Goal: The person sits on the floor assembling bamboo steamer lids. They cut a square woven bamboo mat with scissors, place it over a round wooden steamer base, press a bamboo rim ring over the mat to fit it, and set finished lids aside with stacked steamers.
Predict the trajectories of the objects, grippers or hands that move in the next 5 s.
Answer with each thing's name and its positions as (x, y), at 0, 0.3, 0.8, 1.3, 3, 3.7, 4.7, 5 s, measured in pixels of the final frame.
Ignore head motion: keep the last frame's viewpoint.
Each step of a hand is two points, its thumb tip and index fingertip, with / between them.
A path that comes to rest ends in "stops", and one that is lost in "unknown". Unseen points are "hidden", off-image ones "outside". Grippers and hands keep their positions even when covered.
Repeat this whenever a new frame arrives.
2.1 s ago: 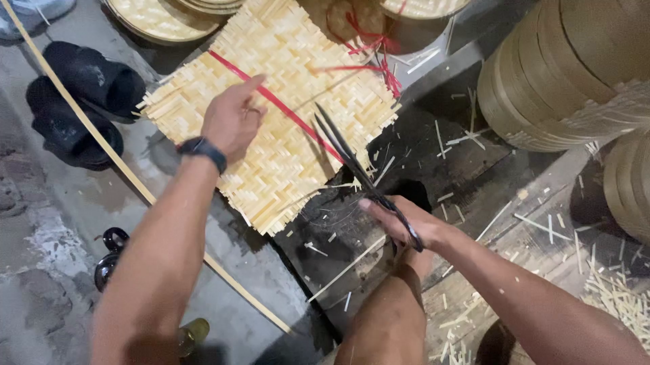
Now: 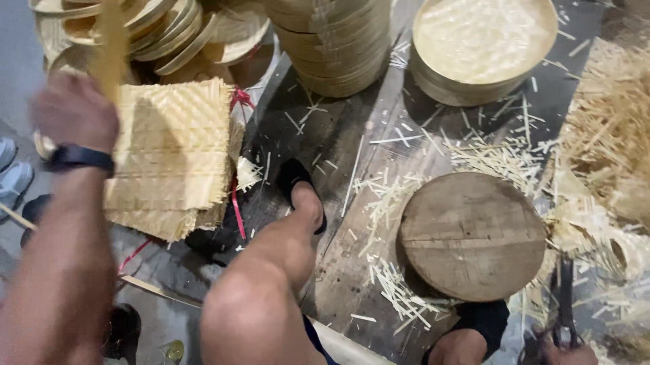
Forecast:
black scissors: (565, 309) (555, 323) stops
woven bamboo mat: (112, 46) (392, 118) (448, 242) (453, 236) (486, 249) (463, 246) (457, 236) (449, 231)
left hand: (101, 89)/(103, 92) (357, 241)/(357, 203) (401, 214)/(383, 208) (397, 207)/(385, 202) (360, 65)/(309, 74) (400, 225)/(392, 215) (391, 221)/(382, 213) (394, 218)/(376, 201)
right hand: (537, 338)/(551, 349) (563, 329)/(561, 331) (527, 289)/(533, 290) (464, 257)/(481, 234) (481, 286)/(480, 268) (463, 275)/(476, 248) (470, 269)/(484, 244) outside

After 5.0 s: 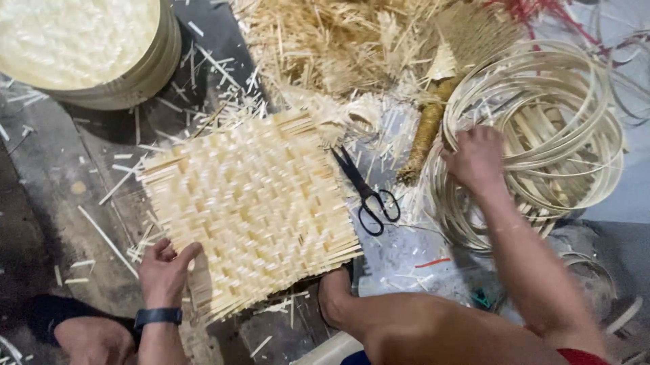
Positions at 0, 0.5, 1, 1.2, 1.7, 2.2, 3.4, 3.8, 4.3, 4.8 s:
woven bamboo mat: (249, 213) (260, 208) (260, 208) (260, 208) (260, 208) (260, 208) (260, 208) (273, 192) (269, 205) (269, 208)
bamboo rim ring: (523, 106) (542, 139) (304, 152) (234, 196) (259, 203) (262, 198) (258, 213) (274, 200) (269, 205) (269, 208)
left hand: (197, 246)/(169, 243) (157, 239)/(100, 242) (139, 188)/(177, 169) (103, 224)/(125, 198) (196, 224)/(186, 214) (195, 219)/(188, 205) (207, 197)/(191, 183) (239, 138)/(239, 137) (246, 145)/(246, 151) (245, 135)/(241, 147)
right hand: (448, 159)/(455, 143) (539, 192)/(535, 188) (429, 238)/(409, 221) (352, 167)/(353, 100) (316, 172)/(317, 157) (321, 174)/(323, 167) (289, 217)/(294, 180) (284, 274)/(255, 237) (264, 185)/(263, 160) (289, 138)/(295, 142)

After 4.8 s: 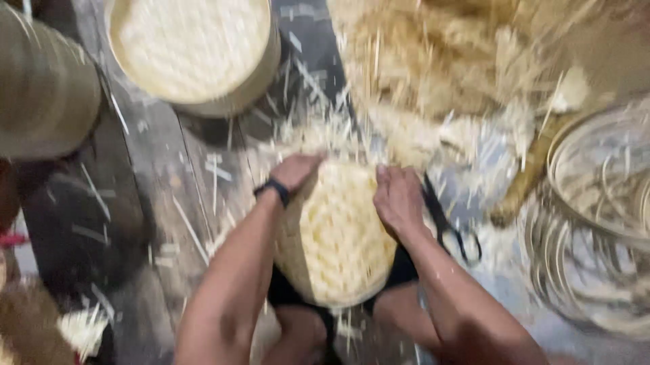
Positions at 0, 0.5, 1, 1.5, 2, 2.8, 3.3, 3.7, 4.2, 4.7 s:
black scissors: (444, 223) (444, 223) (444, 223) (444, 223) (444, 223) (444, 216) (424, 197) (420, 191) (417, 188) (384, 181)
woven bamboo mat: (337, 231) (334, 218) (324, 216) (334, 220) (334, 225) (341, 223) (344, 226) (348, 230) (342, 238) (342, 234)
round wooden mold: hidden hidden hidden hidden (334, 223) (339, 222) (342, 226) (348, 230) (342, 238) (342, 234)
bamboo rim ring: (337, 231) (334, 219) (324, 219) (334, 221) (334, 225) (341, 222) (344, 226) (348, 230) (342, 238) (342, 234)
left hand: (323, 149)/(316, 156) (284, 162)/(282, 170) (228, 202)/(232, 202) (249, 210)/(266, 214) (251, 210)/(268, 200) (381, 226)/(359, 194) (380, 244)/(368, 201) (376, 260)/(378, 216) (369, 264)/(381, 222) (357, 273)/(385, 234)
right hand: (373, 165)/(377, 166) (378, 157)/(379, 179) (494, 178)/(491, 175) (407, 194)/(387, 200) (425, 205)/(404, 210) (441, 241)/(458, 231) (428, 220)/(447, 210) (429, 214)/(450, 201) (430, 212)/(449, 192) (426, 204)/(435, 190)

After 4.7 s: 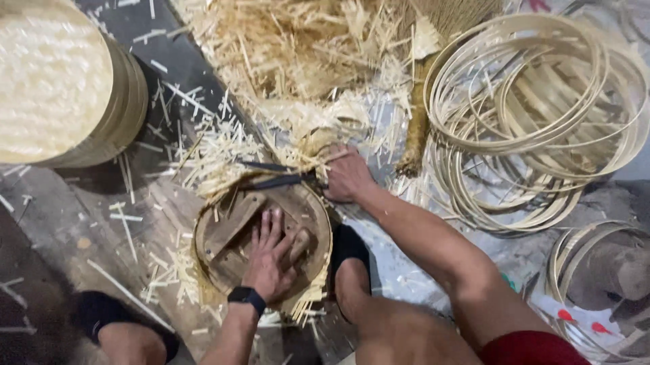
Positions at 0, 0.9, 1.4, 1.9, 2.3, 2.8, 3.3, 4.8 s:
black scissors: (292, 177) (286, 171) (287, 172) (288, 171) (279, 175) (276, 178) stops
woven bamboo mat: (262, 241) (263, 236) (258, 240) (246, 239) (248, 244) (251, 246) (247, 247) (267, 253)
round wooden mold: (262, 241) (263, 236) (258, 240) (247, 239) (248, 244) (251, 246) (247, 247) (267, 253)
bamboo rim ring: (262, 241) (263, 236) (259, 240) (247, 239) (248, 244) (252, 246) (247, 247) (267, 253)
left hand: (292, 271)/(301, 225) (302, 257)/(272, 222) (272, 268)/(276, 234) (292, 229)/(236, 205) (295, 258)/(258, 210) (279, 278)/(281, 227) (297, 243)/(254, 224) (264, 297)/(284, 269)
right hand: (338, 184)/(342, 168) (329, 177)/(331, 149) (325, 177)/(329, 160) (316, 177)/(329, 167) (320, 189)/(327, 161) (324, 187)/(331, 163) (320, 184)/(333, 175) (310, 175)/(310, 162)

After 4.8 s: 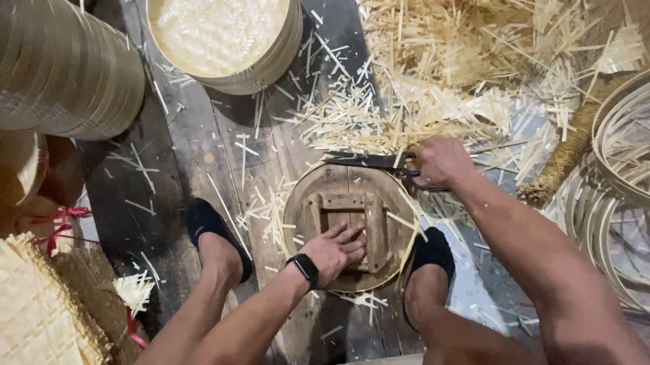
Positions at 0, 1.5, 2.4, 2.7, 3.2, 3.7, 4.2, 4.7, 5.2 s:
black scissors: (384, 161) (459, 142) stops
woven bamboo mat: (350, 225) (340, 229) (343, 193) (343, 191) (344, 182) (271, 173) (333, 194) (250, 26) (169, 8)
round wooden mold: (350, 225) (338, 229) (345, 192) (344, 189) (369, 197) (384, 218) (352, 210) (321, 203) (321, 203)
bamboo rim ring: (350, 225) (340, 229) (343, 193) (343, 191) (349, 185) (271, 173) (333, 196) (250, 26) (169, 8)
left hand: (336, 264)/(361, 246) (287, 194)/(284, 196) (320, 245)/(316, 250) (310, 235)/(302, 234) (324, 239)/(307, 206) (173, 164)/(196, 178) (377, 224)/(367, 194) (264, 115)/(280, 109) (207, 80)/(224, 67)
right hand: (416, 166)/(420, 152) (430, 208)/(436, 199) (403, 216)/(408, 215) (405, 212)/(416, 204) (412, 156)/(368, 150) (414, 189)/(384, 194) (439, 234)/(423, 234) (431, 235)/(421, 240) (428, 238)/(420, 245)

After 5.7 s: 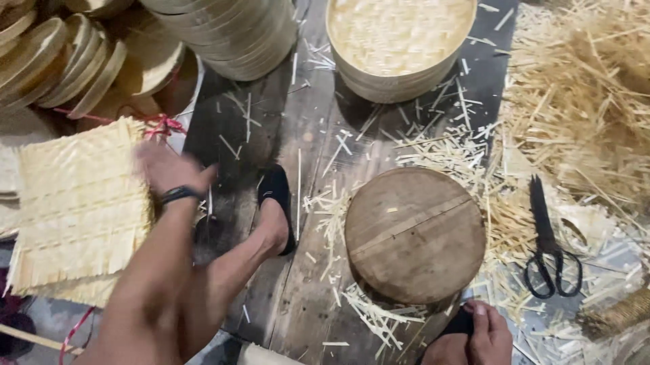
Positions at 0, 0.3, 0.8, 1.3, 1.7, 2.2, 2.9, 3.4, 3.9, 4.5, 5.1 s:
round wooden mold: (414, 235) (407, 248) (407, 240) (407, 232) stops
woven bamboo mat: (81, 203) (67, 223) (117, 200) (145, 182) (239, 122) (289, 180) (159, 112) (134, 193) (424, 260) (410, 240) (450, 279)
left hand: (214, 169)/(163, 145) (135, 216)/(131, 228) (159, 195)/(160, 200) (140, 181)/(141, 193) (225, 197)/(233, 196) (250, 190)/(245, 176) (147, 145)/(145, 136) (88, 191)/(83, 198) (389, 318)/(402, 304) (345, 218)/(336, 221) (416, 319)/(420, 316)
right hand: (479, 307)/(469, 304) (458, 284)/(445, 280) (453, 280)/(438, 278) (463, 280)/(445, 286) (508, 285)/(495, 277) (514, 285)/(493, 279) (523, 298)/(501, 295) (517, 297)/(494, 295) (508, 281)/(483, 272) (450, 263)/(489, 250) (408, 281)/(419, 253)

